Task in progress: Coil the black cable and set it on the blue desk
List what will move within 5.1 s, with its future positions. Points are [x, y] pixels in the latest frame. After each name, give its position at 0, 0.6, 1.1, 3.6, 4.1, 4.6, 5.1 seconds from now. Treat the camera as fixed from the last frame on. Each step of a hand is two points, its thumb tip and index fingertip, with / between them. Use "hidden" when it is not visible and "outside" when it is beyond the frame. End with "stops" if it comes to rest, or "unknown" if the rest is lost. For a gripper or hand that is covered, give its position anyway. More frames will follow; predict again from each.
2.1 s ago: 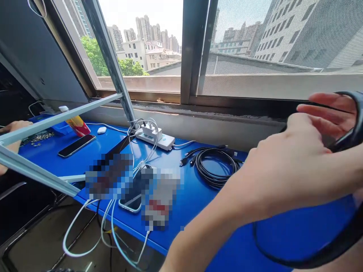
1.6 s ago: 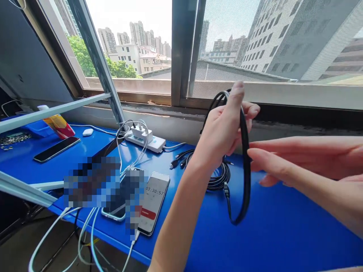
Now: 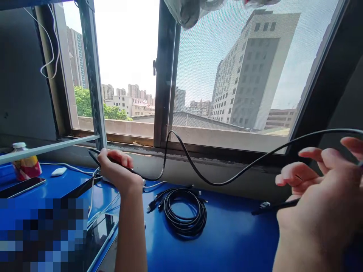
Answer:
black HDMI cable: [218, 181] [204, 181] [187, 179] [241, 179] [245, 164] [239, 163] [211, 156]
left hand: [100, 141]/[118, 159] [170, 141]/[181, 155] [173, 134]/[188, 146] [224, 175]/[216, 191] [227, 168]/[234, 187] [220, 162]/[225, 165] [191, 151]/[192, 152]
right hand: [313, 153]/[324, 138] [202, 153]/[222, 125] [192, 160]/[190, 144] unknown

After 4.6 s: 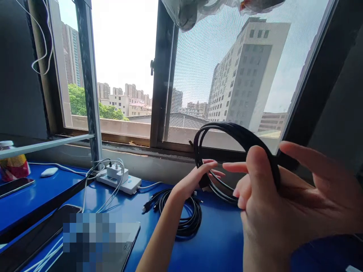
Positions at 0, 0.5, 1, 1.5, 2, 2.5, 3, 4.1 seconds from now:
black HDMI cable: [234, 162] [207, 157] [201, 168] [198, 170] [198, 164] [210, 163] [203, 166] [207, 164]
left hand: [216, 162]/[220, 165] [188, 151]/[188, 152] [190, 151]/[186, 153] [182, 146]/[182, 166] [182, 138]/[170, 159] [184, 135]/[181, 159] [182, 135]/[184, 139] [200, 143]/[190, 156]
right hand: [249, 146]/[268, 145] [230, 141]/[228, 140] [214, 146]/[210, 142] [213, 151]/[206, 146] [209, 149]/[208, 142] [226, 144]/[222, 139] [218, 147]/[212, 143] [225, 146]/[217, 140]

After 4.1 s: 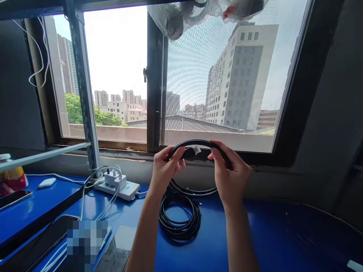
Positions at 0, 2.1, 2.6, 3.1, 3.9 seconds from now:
black HDMI cable: [197, 166] [182, 206] [180, 210] [181, 211] [182, 214]
right hand: [212, 148]/[206, 143] [189, 189]/[191, 189] [188, 190]/[190, 189] [188, 195]/[191, 189] [184, 200]/[186, 195]

